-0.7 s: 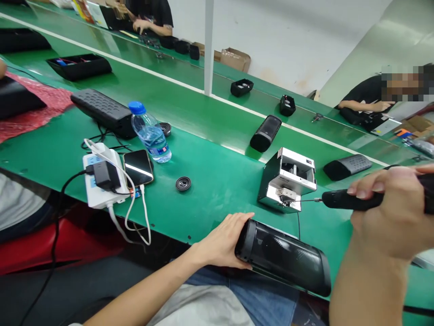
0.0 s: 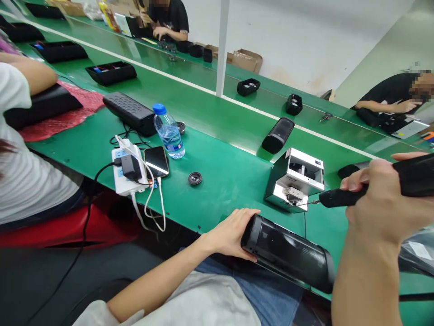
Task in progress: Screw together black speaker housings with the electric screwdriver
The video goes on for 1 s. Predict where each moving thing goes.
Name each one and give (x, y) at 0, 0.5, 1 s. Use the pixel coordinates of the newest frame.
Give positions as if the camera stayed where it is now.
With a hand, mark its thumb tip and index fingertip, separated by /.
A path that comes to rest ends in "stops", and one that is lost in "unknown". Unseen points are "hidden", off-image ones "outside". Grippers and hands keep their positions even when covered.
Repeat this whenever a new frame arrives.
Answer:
black electric screwdriver: (383, 186) (357, 179) (329, 172)
glossy black speaker housing: (288, 253) (287, 253) (271, 243)
left hand: (257, 265)/(261, 214) (257, 266)/(262, 215) (248, 256)/(259, 212)

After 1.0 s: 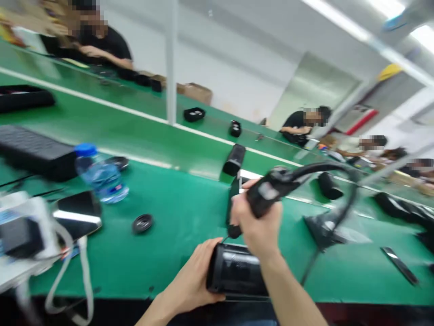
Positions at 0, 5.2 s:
black electric screwdriver: (261, 197) (282, 232)
glossy black speaker housing: (241, 270) (256, 278)
left hand: (220, 297)/(225, 240) (231, 307)/(228, 246)
right hand: (241, 194)/(248, 190) (269, 214)/(280, 206)

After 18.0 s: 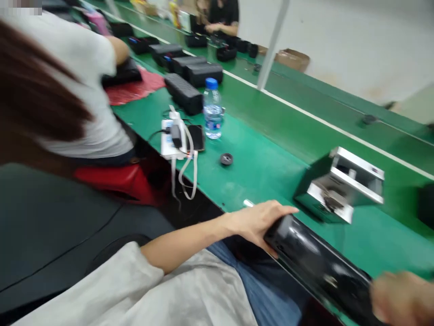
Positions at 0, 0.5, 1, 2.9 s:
glossy black speaker housing: (322, 267) (316, 257) stops

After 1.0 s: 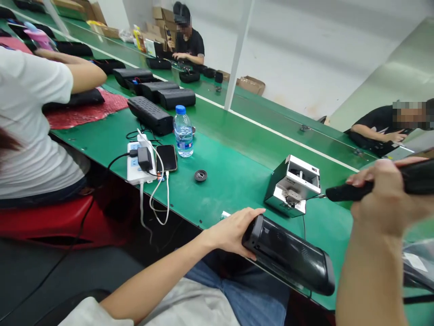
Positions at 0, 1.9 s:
black electric screwdriver: (383, 184) (397, 188)
right hand: (378, 165)/(393, 172) (394, 167)/(413, 172)

